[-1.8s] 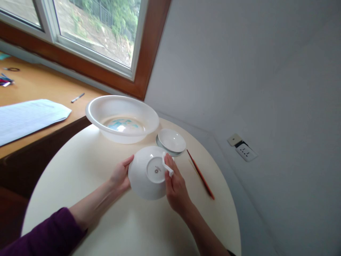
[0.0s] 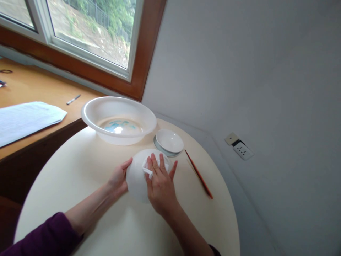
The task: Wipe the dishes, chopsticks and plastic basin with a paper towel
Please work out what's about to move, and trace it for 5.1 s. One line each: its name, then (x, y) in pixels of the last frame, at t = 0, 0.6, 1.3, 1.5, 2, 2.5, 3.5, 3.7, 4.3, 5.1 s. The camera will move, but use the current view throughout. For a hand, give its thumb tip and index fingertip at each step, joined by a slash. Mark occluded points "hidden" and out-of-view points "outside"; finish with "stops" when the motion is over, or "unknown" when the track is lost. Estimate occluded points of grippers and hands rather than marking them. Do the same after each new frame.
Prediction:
white bowl with red flower print: (148, 174) (151, 177) (149, 172) (148, 171) (152, 166) (153, 173) (176, 133) (173, 136) (171, 138) (170, 139)
white paper towel: (153, 166) (178, 185) (172, 209) (171, 212) (168, 205) (173, 205) (180, 145) (176, 151) (174, 154) (174, 156)
left hand: (135, 160)/(144, 159) (134, 160)/(141, 157) (131, 157)/(136, 157) (129, 157)/(134, 156) (132, 156)/(140, 155) (137, 159)/(145, 157) (147, 170)/(143, 170) (147, 170)/(143, 170) (146, 166)/(139, 171) (145, 165)/(137, 171)
right hand: (147, 174)/(147, 158) (171, 174)/(165, 178) (165, 196)/(162, 197) (163, 193)/(157, 199) (166, 180)/(162, 189) (162, 192)/(167, 196) (176, 141)/(176, 143) (173, 144)/(174, 145) (171, 148)/(172, 149) (170, 149)/(171, 150)

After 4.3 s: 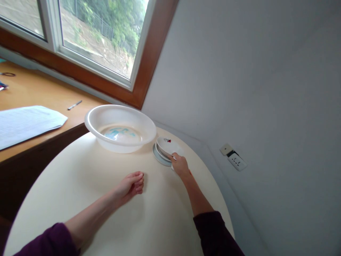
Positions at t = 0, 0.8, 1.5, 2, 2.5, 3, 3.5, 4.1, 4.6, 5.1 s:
white paper towel: (173, 163) (173, 165) (173, 167) (178, 174) (164, 196) (164, 196) (160, 199) (145, 195) hidden hidden
left hand: (147, 175)/(139, 180) (146, 174)/(138, 180) (146, 174)/(138, 180) (146, 175)/(139, 179) (148, 177)/(140, 183) (146, 176)/(140, 182) (156, 191)/(157, 191) (149, 190)/(148, 184) unknown
right hand: (170, 157)/(171, 158) (169, 158)/(170, 159) (168, 160)/(169, 159) (176, 165)/(175, 161) (167, 182)/(163, 181) (167, 184)/(163, 182) (165, 187)/(157, 187) (182, 182)/(179, 186) (195, 189)/(198, 183) (198, 189)/(196, 189)

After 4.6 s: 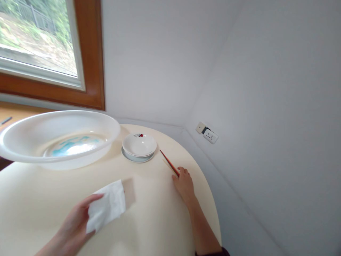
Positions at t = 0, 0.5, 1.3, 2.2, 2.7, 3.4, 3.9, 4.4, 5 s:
white paper towel: hidden hidden (106, 204) (107, 206) (111, 238) (110, 222) (108, 211) (111, 204) (107, 217)
dark brown chopstick: (174, 169) (175, 171) (175, 174) (191, 155) (123, 190) (114, 184) (121, 176) (114, 193) (88, 205)
orange-red chopstick: (175, 169) (176, 171) (175, 175) (186, 160) (124, 191) (113, 186) stops
pair of pale wooden chopsticks: hidden hidden hidden (181, 163) (116, 188) (105, 184) (105, 193) stops
right hand: (175, 176)/(178, 169) (177, 175)/(177, 175) (175, 175)/(176, 176) (182, 168)/(179, 168) (142, 195)/(139, 198) (126, 188)/(123, 188) (130, 181)/(129, 181) (130, 199)/(127, 199) (117, 214)/(118, 218)

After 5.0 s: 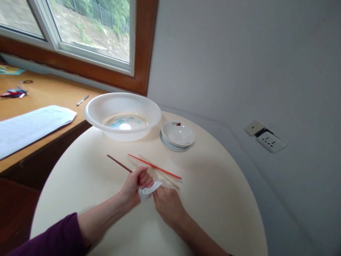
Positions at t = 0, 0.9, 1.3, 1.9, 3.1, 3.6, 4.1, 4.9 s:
white paper towel: (149, 190) (133, 175) (134, 174) (133, 171) (128, 162) (135, 158) (134, 157) (140, 169)
dark brown chopstick: (136, 174) (152, 182) (152, 183) (153, 183) (157, 183) (161, 172) (161, 172) (156, 182)
left hand: (150, 167)/(137, 180) (132, 152)/(120, 163) (131, 151)/(120, 163) (132, 151)/(120, 162) (127, 146)/(121, 161) (133, 151)/(139, 145) (132, 149)/(137, 146) (137, 153)/(145, 154)
right hand: (153, 189)/(153, 193) (163, 190)/(167, 199) (162, 191)/(166, 199) (162, 190)/(166, 200) (165, 189)/(168, 198) (170, 182)/(171, 189) (171, 181)/(171, 187) (161, 190)/(163, 200)

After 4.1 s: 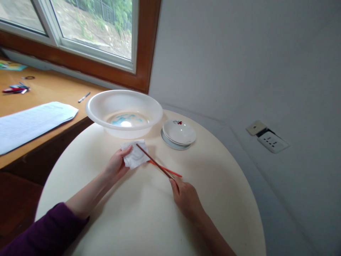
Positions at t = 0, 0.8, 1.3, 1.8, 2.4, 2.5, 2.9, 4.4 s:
white paper towel: (135, 154) (141, 166) (139, 184) (147, 203) (147, 203) (147, 202) (147, 202) (150, 187)
dark brown chopstick: (162, 169) (157, 179) (138, 207) (136, 226) (164, 190) (168, 187) (174, 183) (200, 186)
left hand: (133, 147)/(138, 143) (138, 150)/(146, 152) (151, 159)/(147, 173) (165, 173)/(157, 195) (165, 173)/(158, 198) (166, 174)/(158, 199) (167, 177)/(159, 197) (158, 171)/(156, 183)
right hand: (172, 179)/(172, 185) (161, 187)/(163, 197) (163, 182)/(160, 192) (165, 175)/(168, 188) (192, 163)/(188, 168) (195, 163)/(192, 167) (202, 162)/(199, 167) (173, 182)/(170, 184)

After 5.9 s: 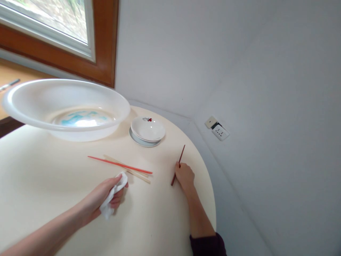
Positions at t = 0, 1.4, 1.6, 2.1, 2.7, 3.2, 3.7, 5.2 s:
left hand: (126, 174)/(122, 189) (123, 175)/(123, 189) (123, 175)/(123, 189) (124, 174)/(122, 190) (124, 174)/(122, 190) (126, 174)/(121, 190) (125, 174)/(120, 190) (120, 172)/(123, 182)
right hand: (178, 163)/(178, 168) (177, 163)/(178, 168) (177, 162)/(178, 168) (177, 163)/(178, 168) (177, 163)/(177, 168) (177, 162)/(177, 168) (176, 162)/(177, 168) (145, 174)/(144, 175)

